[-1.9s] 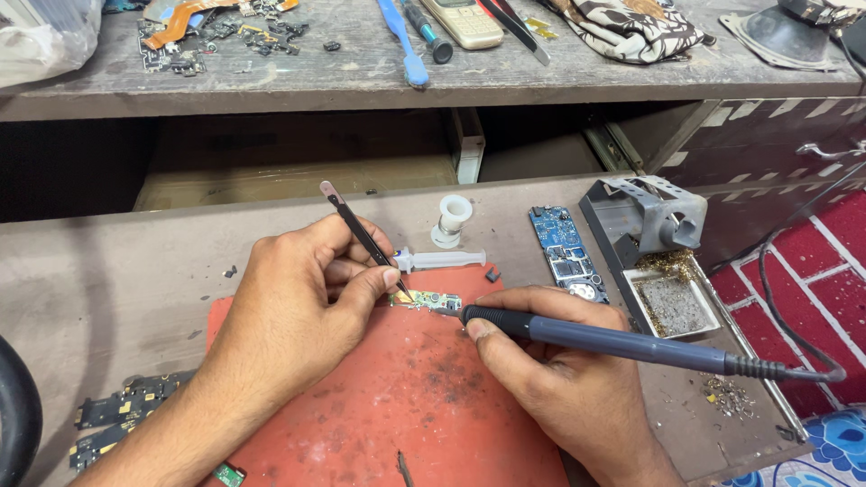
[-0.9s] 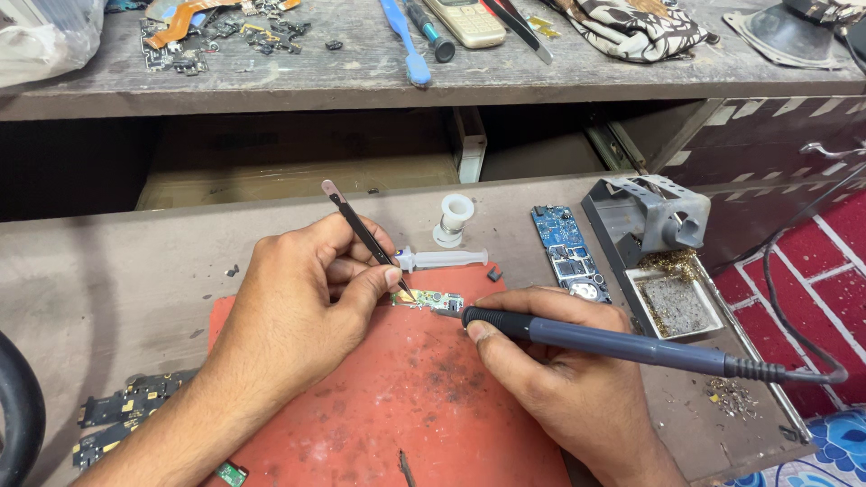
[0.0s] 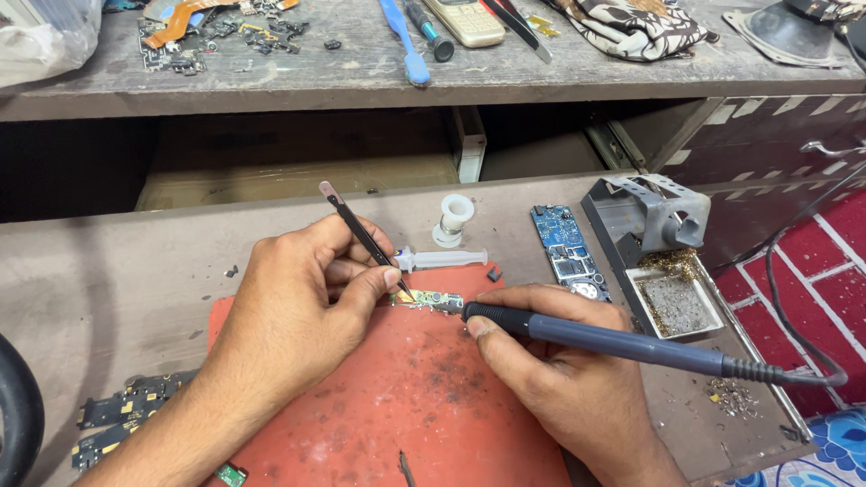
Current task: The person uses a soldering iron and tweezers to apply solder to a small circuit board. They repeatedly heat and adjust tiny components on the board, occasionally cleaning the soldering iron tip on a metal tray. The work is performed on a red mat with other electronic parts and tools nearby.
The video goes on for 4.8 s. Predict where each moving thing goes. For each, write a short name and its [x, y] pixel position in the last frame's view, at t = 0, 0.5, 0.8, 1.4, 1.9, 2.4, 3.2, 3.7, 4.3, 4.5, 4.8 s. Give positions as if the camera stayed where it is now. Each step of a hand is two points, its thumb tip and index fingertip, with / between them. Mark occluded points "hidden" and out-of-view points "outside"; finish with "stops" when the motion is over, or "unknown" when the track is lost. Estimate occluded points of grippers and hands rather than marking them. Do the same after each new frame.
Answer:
blue-grey soldering iron: [609, 342] [609, 342] [609, 341] [611, 343] [648, 343] [647, 341] stops
right hand: [480, 326]/[479, 307] [479, 327]/[478, 306] [479, 327]/[478, 306] [479, 326]/[478, 307] [510, 318]/[507, 305] stops

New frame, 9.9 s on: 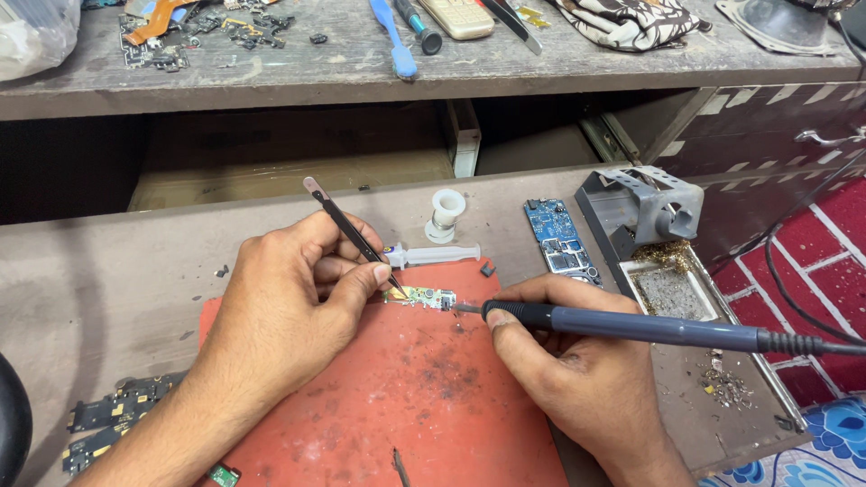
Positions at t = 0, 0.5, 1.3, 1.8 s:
black tweezers with silver end: [352, 234] [352, 235] [407, 253] [405, 248]
left hand: [375, 270]/[379, 254] [374, 271]/[376, 258] [420, 286]/[409, 280] [423, 283]/[413, 278]

